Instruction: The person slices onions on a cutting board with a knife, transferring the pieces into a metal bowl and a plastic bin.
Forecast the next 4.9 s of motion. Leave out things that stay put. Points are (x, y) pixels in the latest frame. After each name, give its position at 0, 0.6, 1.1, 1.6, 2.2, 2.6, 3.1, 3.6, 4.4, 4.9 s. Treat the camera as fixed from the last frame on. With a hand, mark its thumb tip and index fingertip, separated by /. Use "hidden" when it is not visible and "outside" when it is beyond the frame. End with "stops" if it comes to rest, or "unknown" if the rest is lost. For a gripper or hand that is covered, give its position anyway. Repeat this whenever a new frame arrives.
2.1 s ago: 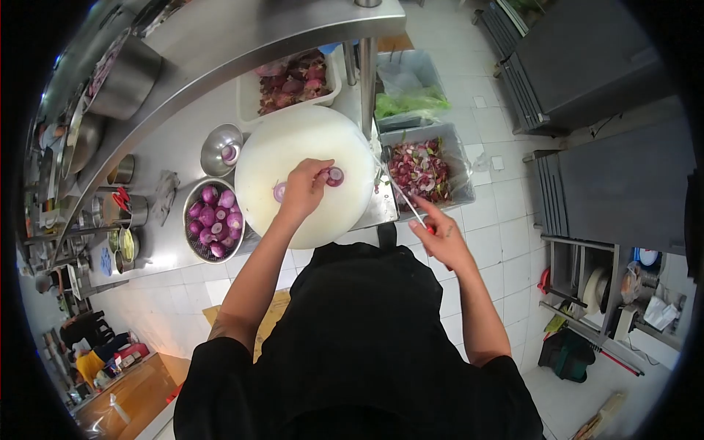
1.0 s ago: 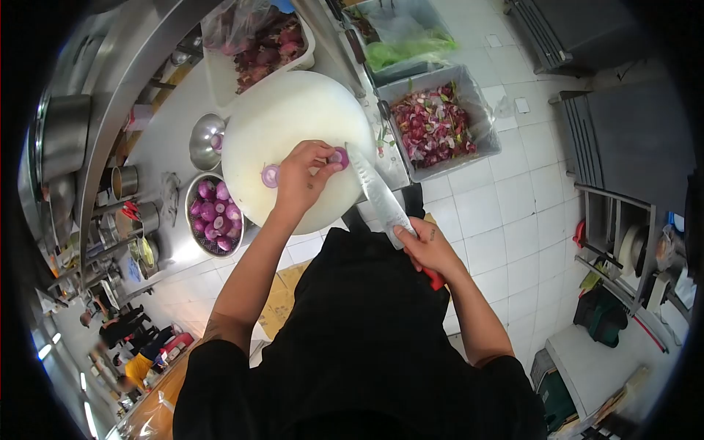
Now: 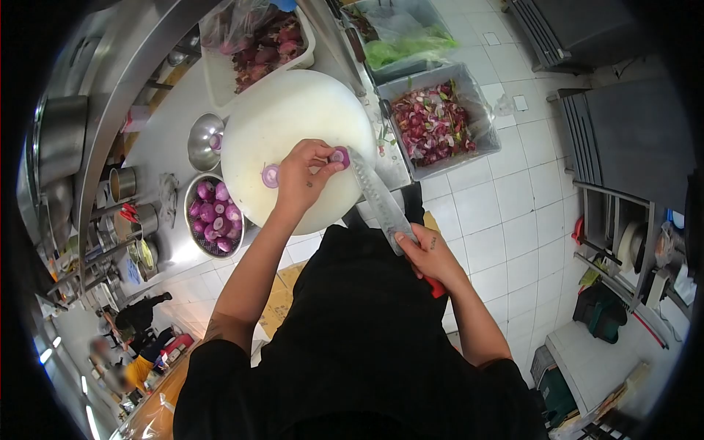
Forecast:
red-handled kitchen knife: (389, 213) (383, 211) (372, 202) (369, 197) (370, 204) (376, 205) (398, 234) (414, 204) (410, 190) (412, 194)
left hand: (340, 165)/(332, 154) (333, 162)/(332, 153) (330, 160)/(327, 157) (339, 164)/(332, 156) (337, 169)/(332, 163) (337, 174)/(333, 169) (328, 170)/(325, 157) (344, 181)/(343, 167) (344, 206)/(341, 176) (346, 214)/(346, 199)
right hand: (396, 235)/(406, 249) (392, 232)/(400, 246) (375, 219)/(384, 232) (370, 209)/(380, 224) (375, 220)/(390, 234) (381, 220)/(400, 234) (409, 251)/(424, 261) (424, 226)/(433, 240) (421, 209)/(432, 224) (422, 212)/(432, 226)

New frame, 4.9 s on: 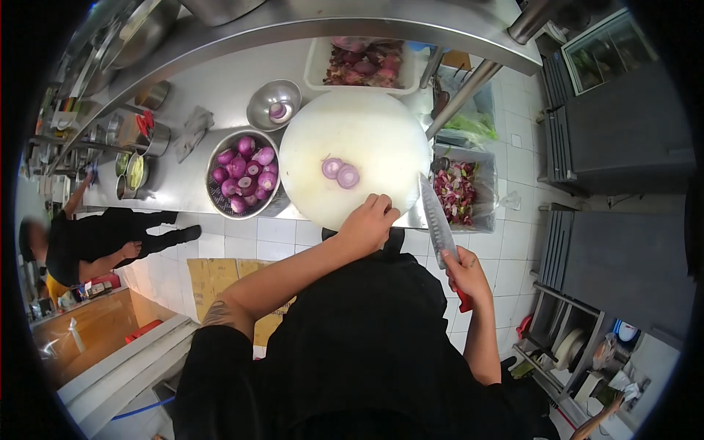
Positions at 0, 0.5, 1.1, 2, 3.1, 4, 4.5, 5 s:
red-handled kitchen knife: (441, 234) (422, 232) (396, 235) (393, 226) (399, 221) (402, 225) (409, 228) (416, 230)
red onion piece: hidden (376, 200) (321, 166) hidden (343, 164) (346, 167) (340, 167) (278, 108)
left hand: (385, 228)/(394, 217) (370, 209)/(382, 194) (322, 169)/(327, 153) (341, 184)/(354, 168) (330, 175)/(342, 155) (346, 177)/(355, 157) (341, 181)/(348, 159) (288, 117)/(278, 99)
right hand: (444, 251)/(445, 264) (427, 248)/(431, 260) (401, 248)/(409, 262) (397, 240)/(401, 250) (403, 237)/(407, 248) (407, 241)/(412, 253) (414, 244)/(420, 259) (420, 246)/(423, 261)

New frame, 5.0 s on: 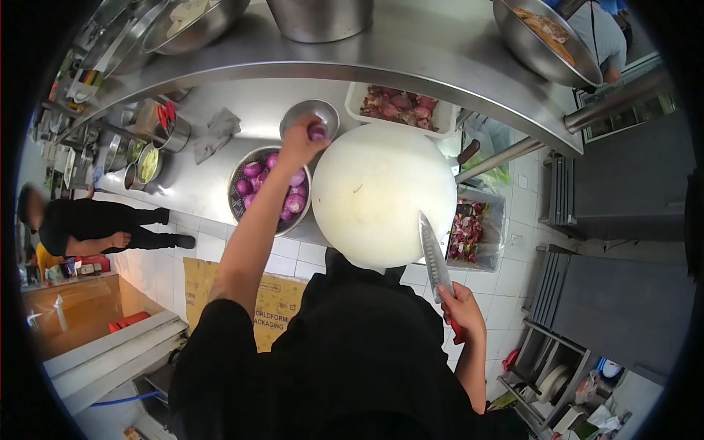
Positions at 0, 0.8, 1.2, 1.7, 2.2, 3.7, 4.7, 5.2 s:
red-handled kitchen knife: (438, 271) (435, 263) (423, 242) (424, 245) (419, 246) (402, 257) (404, 263) (402, 265)
small peeled red onion: hidden (243, 187) (243, 187) (244, 184) (353, 219) (375, 219) stops
left hand: (327, 142)/(319, 122) (232, 159)/(228, 151) (237, 208)/(237, 194) (239, 197)/(246, 182) (361, 232)/(360, 209) (377, 221)/(373, 217) stops
right hand: (440, 286)/(441, 299) (441, 284)/(442, 293) (425, 264)/(431, 266) (423, 271)/(430, 273) (425, 272)/(429, 269) (415, 285)/(419, 281) (418, 295)/(422, 290) (416, 295)/(420, 294)

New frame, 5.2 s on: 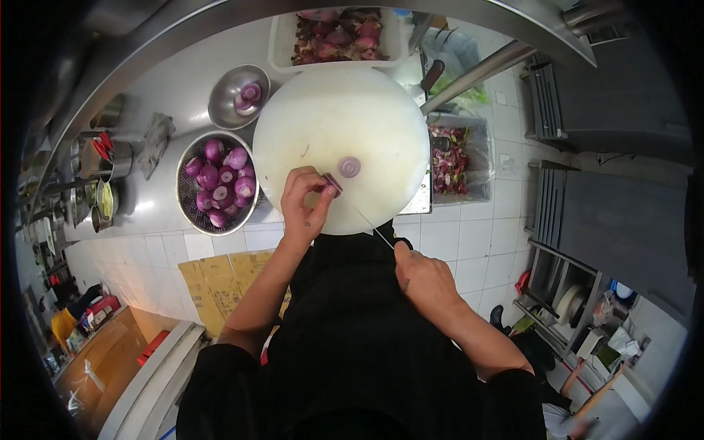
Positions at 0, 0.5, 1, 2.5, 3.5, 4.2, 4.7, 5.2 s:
red-handled kitchen knife: (376, 230) (366, 213) (372, 223) (365, 217) (362, 224) (364, 234) (363, 237) (358, 231)
left hand: (332, 187)/(324, 181) (333, 184)/(329, 179) (334, 188)/(323, 182) (330, 188)/(330, 177) (322, 195)/(316, 191) stops
right hand: (400, 263)/(404, 260) (387, 241)/(390, 235) (397, 258)/(402, 254) (383, 244)/(387, 236) (379, 250)/(382, 243) (386, 267)/(392, 265) (384, 269)/(389, 268) (379, 264)/(383, 263)

